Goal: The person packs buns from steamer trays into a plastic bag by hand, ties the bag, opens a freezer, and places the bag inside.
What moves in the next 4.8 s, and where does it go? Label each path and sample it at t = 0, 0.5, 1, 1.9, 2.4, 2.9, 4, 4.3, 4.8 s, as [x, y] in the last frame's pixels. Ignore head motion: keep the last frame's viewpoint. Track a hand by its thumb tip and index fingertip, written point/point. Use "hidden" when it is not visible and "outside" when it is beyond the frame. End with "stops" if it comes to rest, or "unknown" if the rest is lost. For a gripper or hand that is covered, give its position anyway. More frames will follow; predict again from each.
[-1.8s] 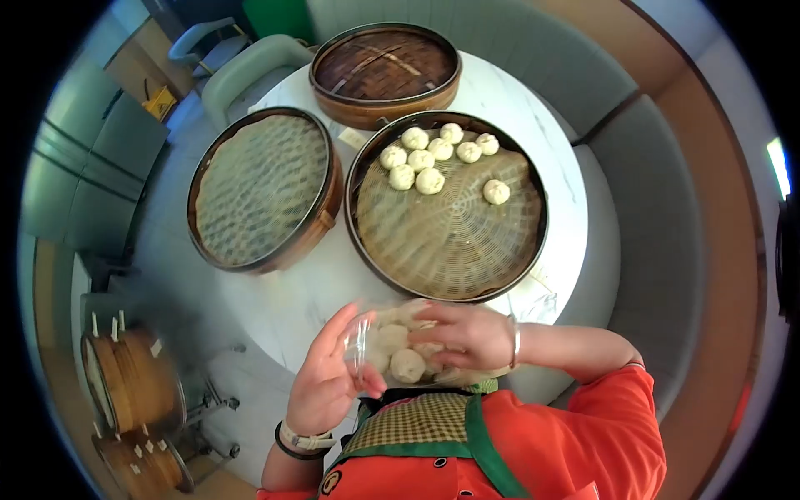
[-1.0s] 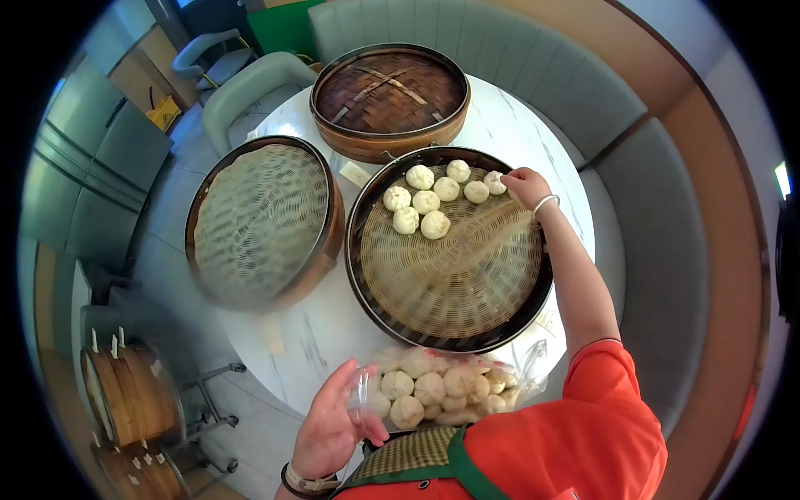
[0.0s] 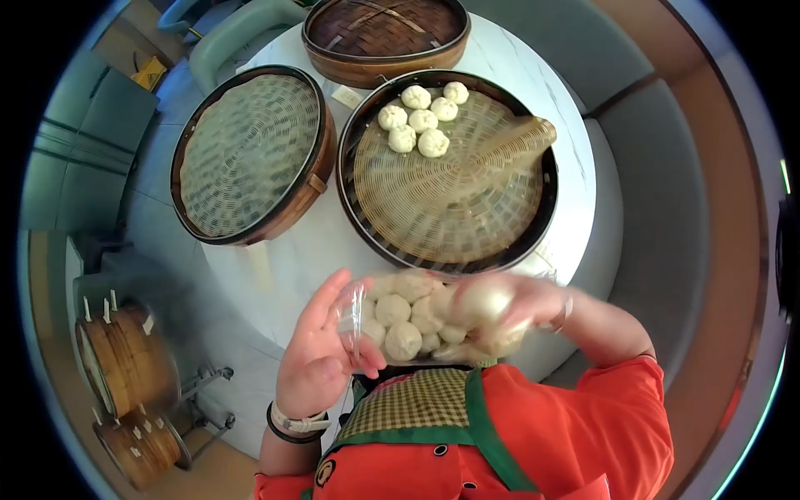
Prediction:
clear plastic bag of buns: [422, 322] [440, 347] [447, 326] [428, 296] [428, 292] [424, 297] [427, 299] [413, 315] [389, 341]
pair of white buns: [450, 101] [450, 101] [450, 101] [445, 90] [446, 87] [442, 90] [467, 119] [477, 136] hidden
left hand: [334, 365]/[340, 272] [328, 402]/[338, 300] [338, 371]/[339, 287] [328, 359]/[329, 277] [327, 351]/[331, 273] [326, 353]/[329, 275] [323, 357]/[326, 279] [325, 356]/[328, 277] [320, 383]/[326, 292]
right hand: [510, 318]/[465, 284] [523, 376]/[511, 320] [451, 123]/[462, 94] [436, 94]/[448, 73] [439, 86]/[448, 70] [444, 84]/[444, 67] [463, 130]/[469, 107] [465, 153]/[472, 135] [427, 343]/[399, 302]

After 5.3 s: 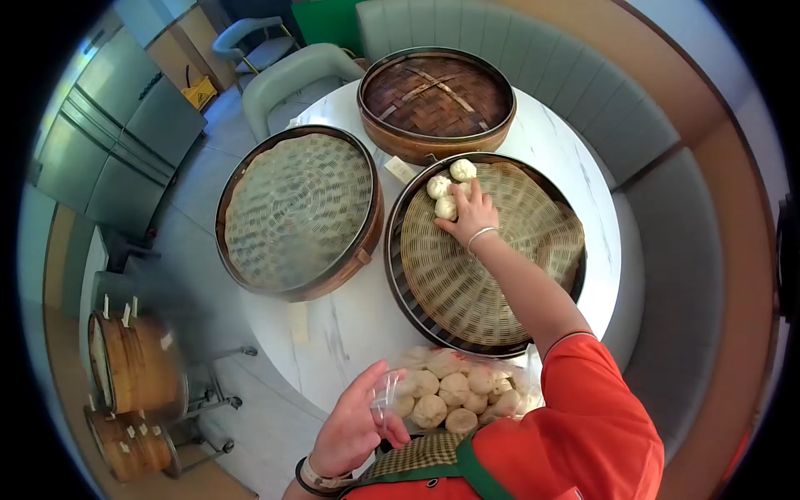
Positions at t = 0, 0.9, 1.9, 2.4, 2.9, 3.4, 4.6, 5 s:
clear plastic bag of buns: [460, 394] [455, 394] [459, 412] [443, 404] [449, 447] [467, 424] [453, 452] [444, 426]
handful of four white buns: [450, 199] [494, 191] hidden hidden hidden hidden hidden hidden
single white bun: [462, 170] [462, 170] [462, 170] [477, 177] [437, 400] hidden hidden hidden
left hand: [380, 436]/[378, 363] [370, 414]/[376, 351] [376, 438]/[382, 362] [376, 430]/[382, 360] [370, 440]/[384, 373] [413, 452]/[425, 407] [341, 426]/[345, 392] [368, 447]/[374, 413]
right hand: [443, 223]/[456, 187] [516, 170]/[489, 182] [491, 266]/[483, 238] [471, 188]/[473, 169] [449, 411]/[426, 376] [556, 446]/[554, 434] [559, 453]/[551, 455] [461, 443]/[458, 425]

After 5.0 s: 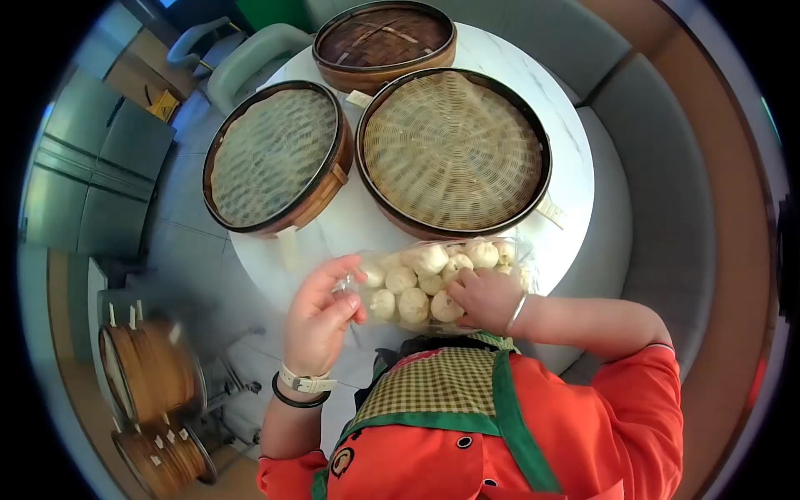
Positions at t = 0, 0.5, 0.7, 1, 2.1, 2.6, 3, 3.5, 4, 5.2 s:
left hand: [353, 299]/[354, 258] [356, 301]/[359, 261] [357, 303]/[360, 263] [355, 303]/[359, 264] [406, 286]/[403, 277] [455, 288]/[458, 270] [446, 277]/[447, 271] [433, 274]/[439, 282] [441, 299]/[440, 295] [438, 277]/[438, 261]
right hand: [464, 319]/[455, 296] [462, 323]/[456, 309] [467, 330]/[455, 320] [460, 299]/[452, 284] [475, 292]/[478, 279] [474, 283]/[459, 274] [457, 276]/[455, 268] [444, 286]/[438, 266] [454, 264]/[440, 264] [440, 277]/[436, 271]

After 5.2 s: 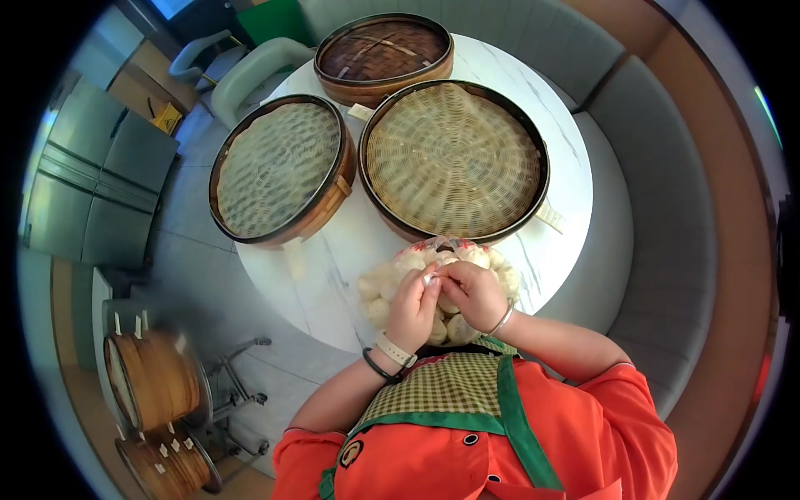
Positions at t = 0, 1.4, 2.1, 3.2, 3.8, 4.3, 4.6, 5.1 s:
clear plastic bag of buns: [439, 290] [439, 294] [435, 296] [433, 298] [423, 316] [240, 339] [143, 331] [109, 255]
left hand: [441, 283]/[441, 268] [424, 296]/[421, 295] [431, 274]/[430, 267] [442, 296]/[440, 287] [423, 304]/[423, 319] [147, 339]/[159, 351] [93, 317]/[99, 328] [81, 254]/[83, 259]
right hand: [443, 283]/[439, 277] [465, 267]/[463, 259] [453, 278]/[452, 275] [436, 287]/[441, 291] [513, 276]/[509, 266] [277, 299]/[262, 307] [166, 308]/[161, 316] [126, 246]/[125, 256]

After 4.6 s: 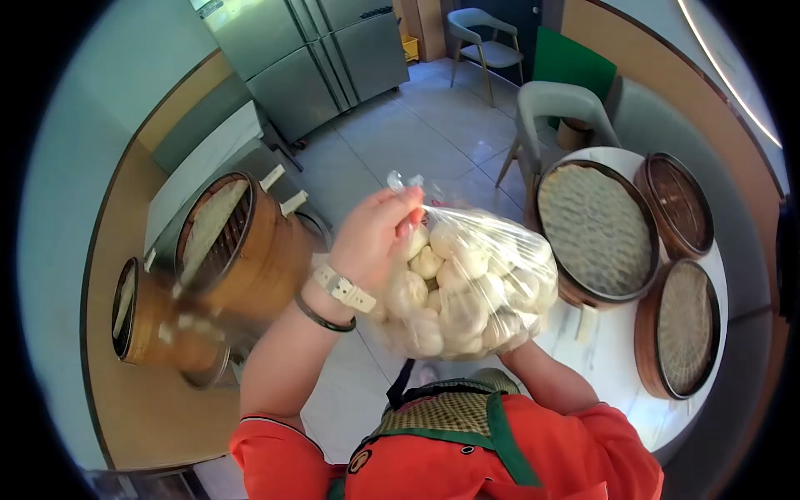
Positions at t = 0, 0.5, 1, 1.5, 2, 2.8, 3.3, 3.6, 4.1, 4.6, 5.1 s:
clear plastic bag of buns: [465, 285] [379, 118] [338, 63] [309, 40] [303, 36] [321, 21] outside outside [311, 12] [306, 18] [303, 28]
stainless steel freezer door: [344, 10] [344, 10] [344, 10] [344, 10] outside outside outside hidden hidden hidden hidden
left hand: [415, 187]/[416, 216] [343, 75]/[344, 83] [311, 44]/[315, 47] [294, 42]/[296, 43] [293, 38]/[295, 38] [312, 19]/[313, 20] outside/[324, 0] outside [290, 6]/[290, 8] [306, 11]/[303, 12] [329, 18]/[328, 18]
right hand: [480, 273]/[454, 270] [393, 131]/[377, 137] [350, 75]/[341, 83] [343, 45]/[343, 49] [323, 26]/[325, 23] [398, 6]/[405, 5] outside outside [319, 12]/[318, 7] [308, 21]/[304, 20] [293, 25]/[292, 27]

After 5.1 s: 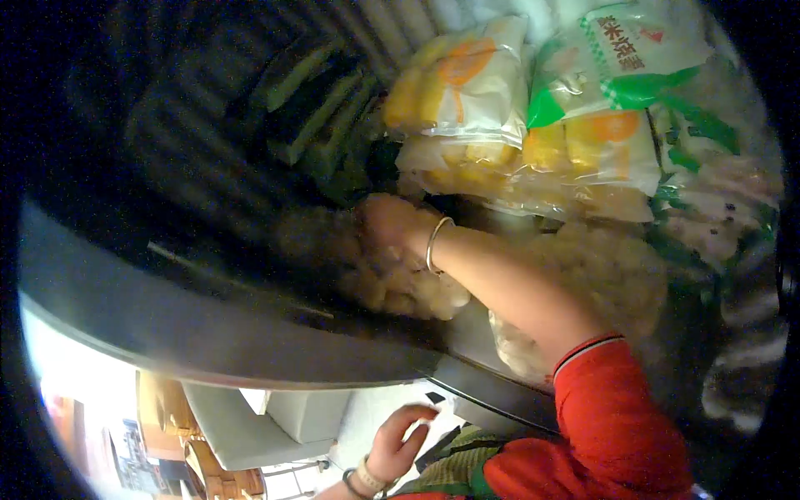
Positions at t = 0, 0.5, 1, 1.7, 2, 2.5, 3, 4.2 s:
clear plastic bag of buns: [400, 272] [369, 238] [371, 240] [367, 249] [337, 231] [343, 234] [342, 243] [397, 264]
left hand: [425, 428]/[430, 418] [355, 444]/[359, 441] [365, 433]/[366, 427] [368, 431]/[374, 429] [369, 429]/[376, 426] [375, 422]/[381, 418] [378, 429]/[382, 427] [459, 237]/[421, 223]
right hand: [363, 239]/[368, 228] [280, 168]/[272, 165] [356, 219]/[340, 221] [286, 176]/[282, 167] [273, 175]/[265, 172] [299, 188]/[291, 183] [328, 228]/[316, 216] [401, 223]/[390, 208]

